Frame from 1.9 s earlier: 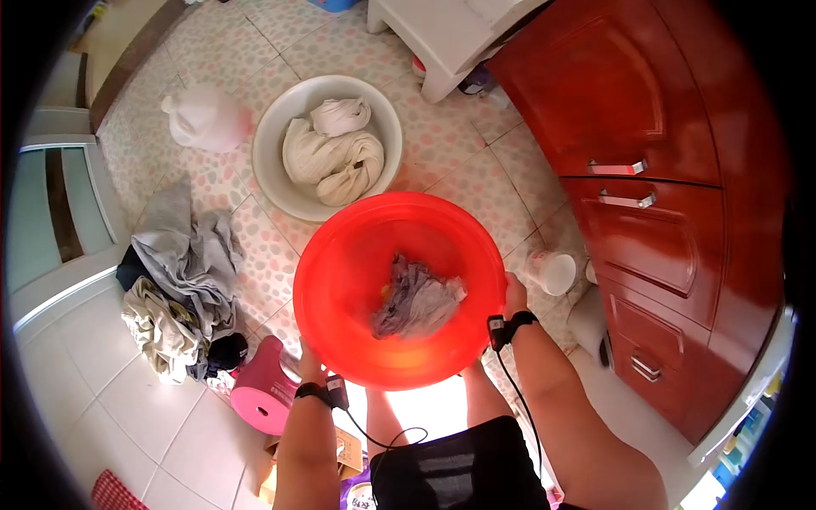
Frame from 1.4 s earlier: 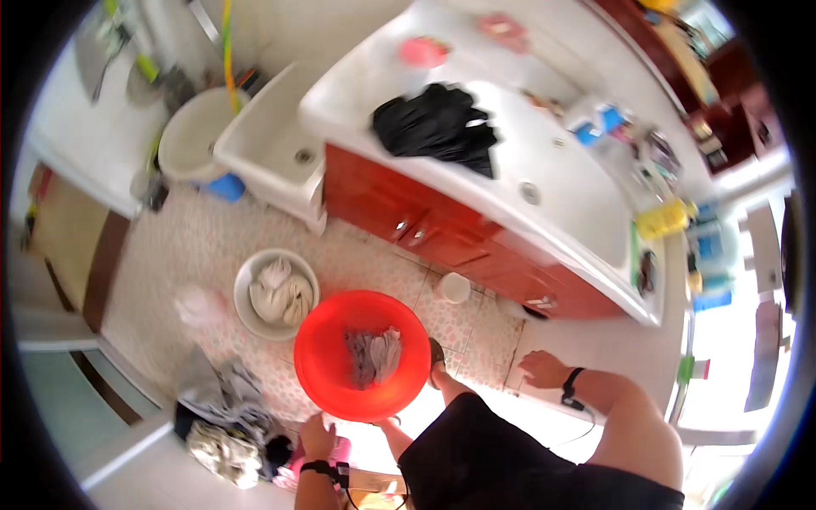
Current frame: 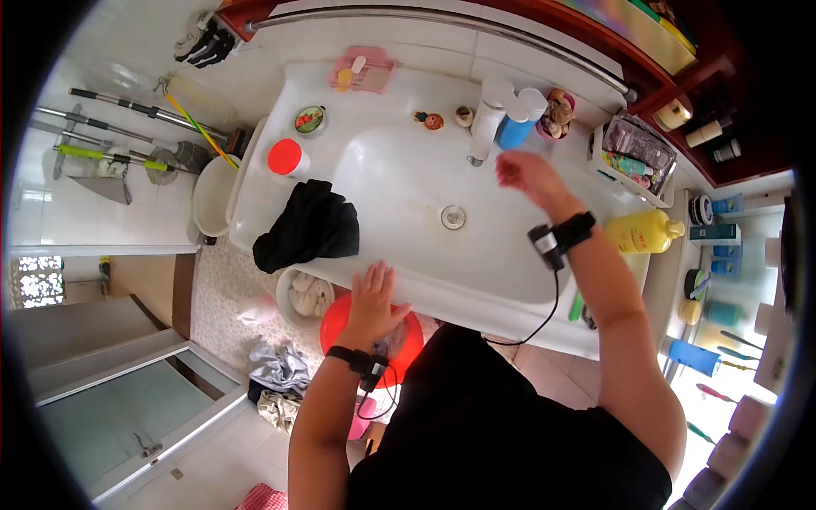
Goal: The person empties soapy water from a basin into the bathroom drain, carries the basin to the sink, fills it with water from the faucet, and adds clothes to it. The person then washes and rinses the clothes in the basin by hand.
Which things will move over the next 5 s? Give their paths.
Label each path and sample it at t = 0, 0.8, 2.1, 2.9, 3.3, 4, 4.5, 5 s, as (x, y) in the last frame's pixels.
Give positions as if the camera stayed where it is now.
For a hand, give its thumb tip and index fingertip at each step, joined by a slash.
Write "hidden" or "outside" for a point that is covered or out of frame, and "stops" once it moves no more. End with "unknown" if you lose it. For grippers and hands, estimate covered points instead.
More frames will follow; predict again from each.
left hand: (407, 302)/(389, 266) (408, 303)/(390, 265) (409, 307)/(385, 260) (373, 277)/(383, 257) (365, 281)/(373, 266) (359, 290)/(368, 271) (359, 288)/(368, 265) (367, 276)/(372, 262)
right hand: (504, 149)/(497, 160) (487, 214)/(483, 222) (501, 244)/(499, 241) (501, 157)/(496, 152) (520, 143)/(517, 112) (476, 216)/(477, 215) (401, 316)/(380, 287) (484, 210)/(487, 209)

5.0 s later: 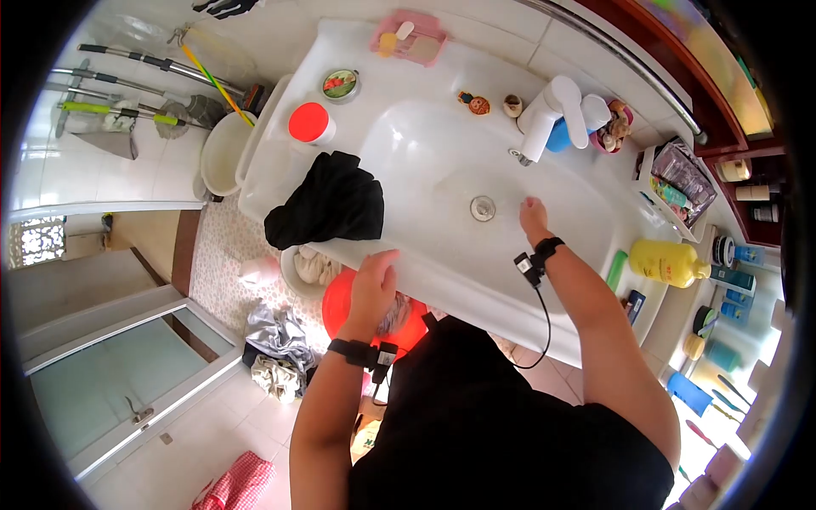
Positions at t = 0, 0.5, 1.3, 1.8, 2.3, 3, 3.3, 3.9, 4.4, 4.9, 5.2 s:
left hand: (390, 267)/(397, 252) (403, 270)/(407, 244) stops
right hand: (514, 205)/(517, 204) (481, 191)/(475, 175) (481, 221)/(480, 205) (480, 236)/(480, 229) (486, 238)/(494, 221) (502, 259)/(509, 237) (500, 265)/(507, 246) (523, 232)/(511, 226) (501, 229)/(499, 229) (497, 253)/(497, 253) (493, 268)/(494, 270)

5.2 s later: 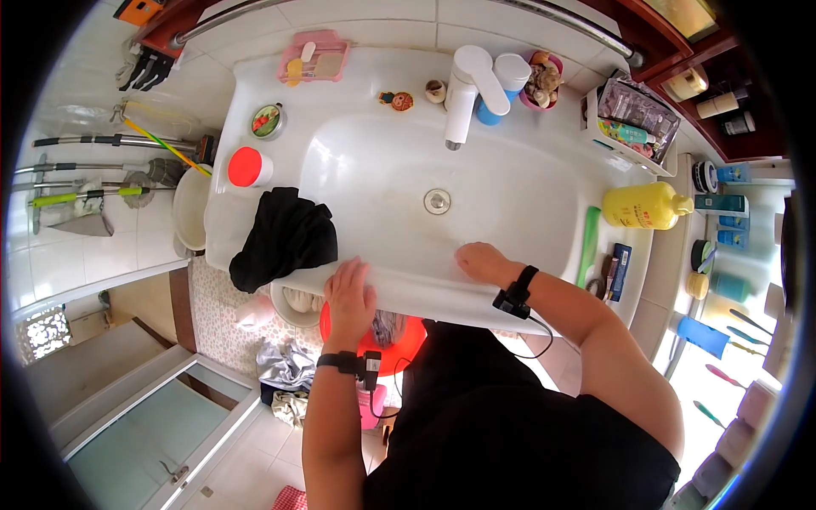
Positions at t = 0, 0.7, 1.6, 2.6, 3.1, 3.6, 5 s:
light grey garment: hidden hidden (393, 318) (393, 318) (393, 318) (393, 318) (373, 323)
dark grey patterned garment: hidden hidden (377, 325) (377, 325) (377, 325) (377, 325) (352, 337)
left hand: (369, 286)/(366, 262) (369, 287)/(364, 264) (334, 381)/(330, 373) (401, 334)/(400, 330) (390, 341)/(389, 338) (386, 341)/(384, 335) (361, 346)/(361, 349)
right hand: (460, 259)/(463, 260) (474, 247)/(474, 246) (497, 275)/(504, 263) (497, 304)/(503, 281) (488, 302)/(496, 277) (400, 322)/(391, 320) (380, 326)/(381, 326)

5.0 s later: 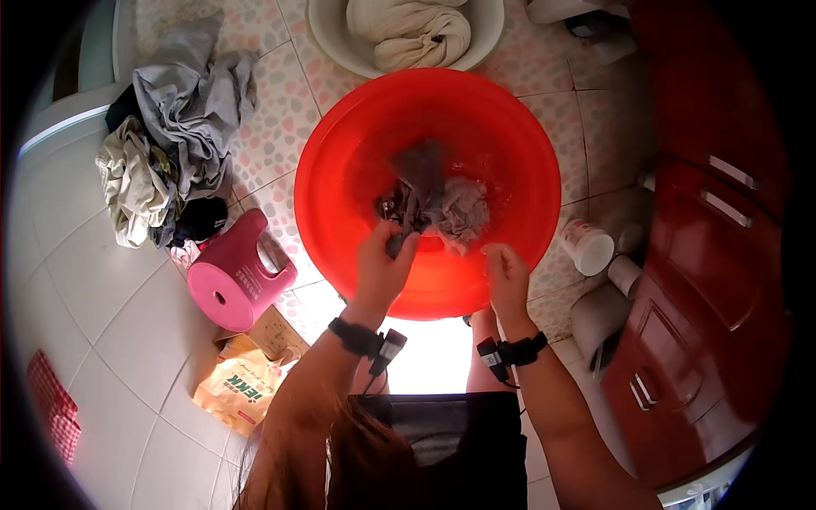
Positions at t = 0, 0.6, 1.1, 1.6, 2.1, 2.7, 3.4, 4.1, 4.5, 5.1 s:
light grey garment: (462, 212) (454, 215) (459, 203) (456, 202) (481, 221) (469, 177) (469, 178) (464, 199) (482, 232) (448, 207)
dark grey patterned garment: (413, 191) (400, 200) (384, 176) (400, 167) (394, 191) (396, 153) (386, 161) stops
left hand: (416, 235)/(401, 236) (390, 226)/(376, 214) (404, 211)/(402, 175) (375, 174)/(384, 153) (398, 222)/(396, 212) (386, 189)/(385, 171) (397, 202)/(401, 176) (430, 230)/(427, 222) (436, 264)/(446, 242) (416, 246)/(423, 233)
right hand: (491, 247)/(484, 245) (471, 213)/(468, 209) (446, 238)/(447, 204) (464, 216)/(467, 192) (517, 251)/(507, 232) (491, 208)/(494, 177) (472, 224)/(466, 197) (462, 245)/(459, 235) (553, 274)/(543, 247) (526, 235)/(514, 217)

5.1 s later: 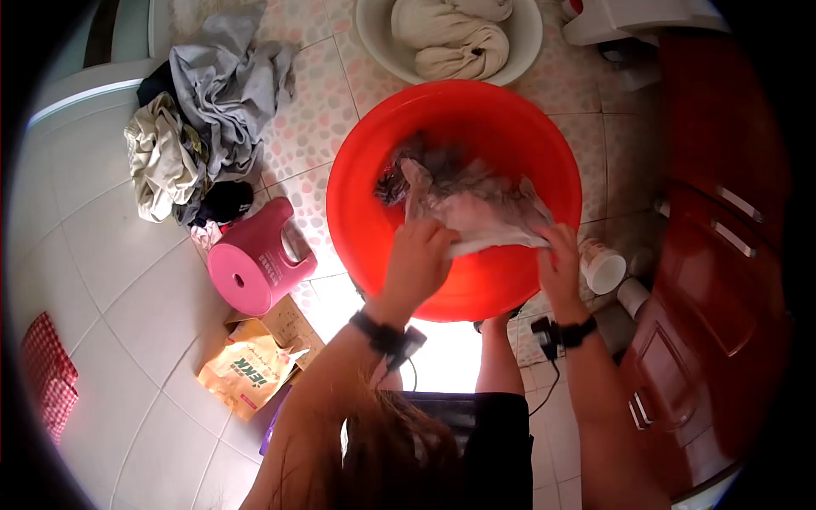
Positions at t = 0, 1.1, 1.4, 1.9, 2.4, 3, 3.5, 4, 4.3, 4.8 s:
light grey garment: (477, 214) (471, 221) (477, 257) (441, 236) (437, 223) (441, 214) (438, 219) (443, 230) (457, 225) (463, 217)
left hand: (444, 248)/(453, 236) (448, 239)/(463, 250) (446, 231)/(474, 240) (431, 257)/(439, 258) (451, 228)/(469, 239) (440, 236)/(452, 249) (434, 212)/(455, 219) (431, 235)/(432, 232) (440, 240)/(445, 238) (413, 226)/(422, 223)
right hand: (546, 248)/(537, 230) (489, 301)/(488, 278) (534, 322)/(534, 297) (498, 226)/(513, 207) (469, 259)/(470, 247) (485, 223)/(499, 201) (459, 266)/(461, 237) (483, 244)/(495, 218) (497, 234)/(495, 202) (462, 247)/(449, 226)

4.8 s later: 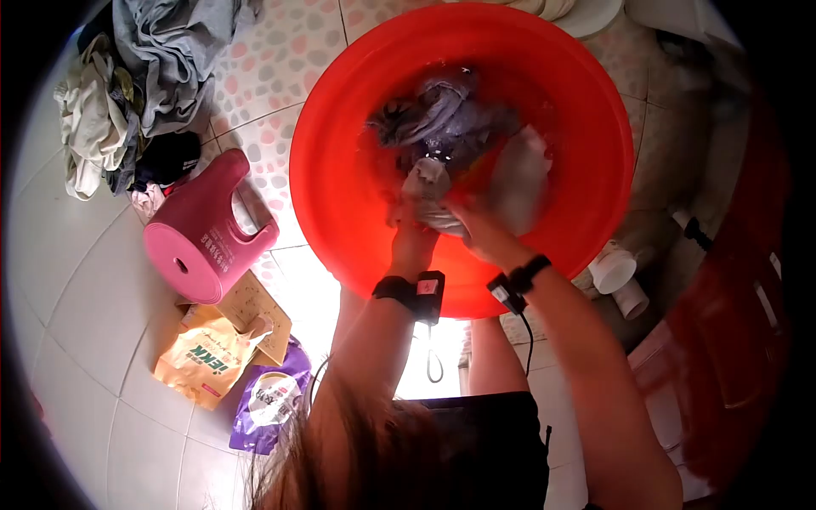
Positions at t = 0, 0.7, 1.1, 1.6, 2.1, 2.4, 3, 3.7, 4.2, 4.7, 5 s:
light grey garment: (474, 191) (463, 222) (458, 193) (471, 194) (516, 239) (530, 274) (472, 197) (517, 287) (514, 275) (533, 273) (505, 242)
left hand: (407, 196)/(418, 190) (421, 205)/(432, 198) (429, 217)/(422, 177) (410, 205)/(407, 185) (487, 286)/(513, 280) (476, 288)/(500, 280) (452, 234)/(430, 225) (492, 243)/(507, 251) (506, 255)/(529, 257) (540, 318)/(549, 278) (515, 277)/(512, 249)
right hand: (468, 229)/(455, 201) (490, 214)/(506, 182) (470, 225)/(473, 179) (511, 203)/(506, 170) (507, 232)/(538, 186) (524, 297)/(550, 258) (491, 227)/(490, 213) (538, 333)/(547, 294) (559, 243)/(514, 211) (543, 222)/(528, 219) (506, 211)/(508, 213)

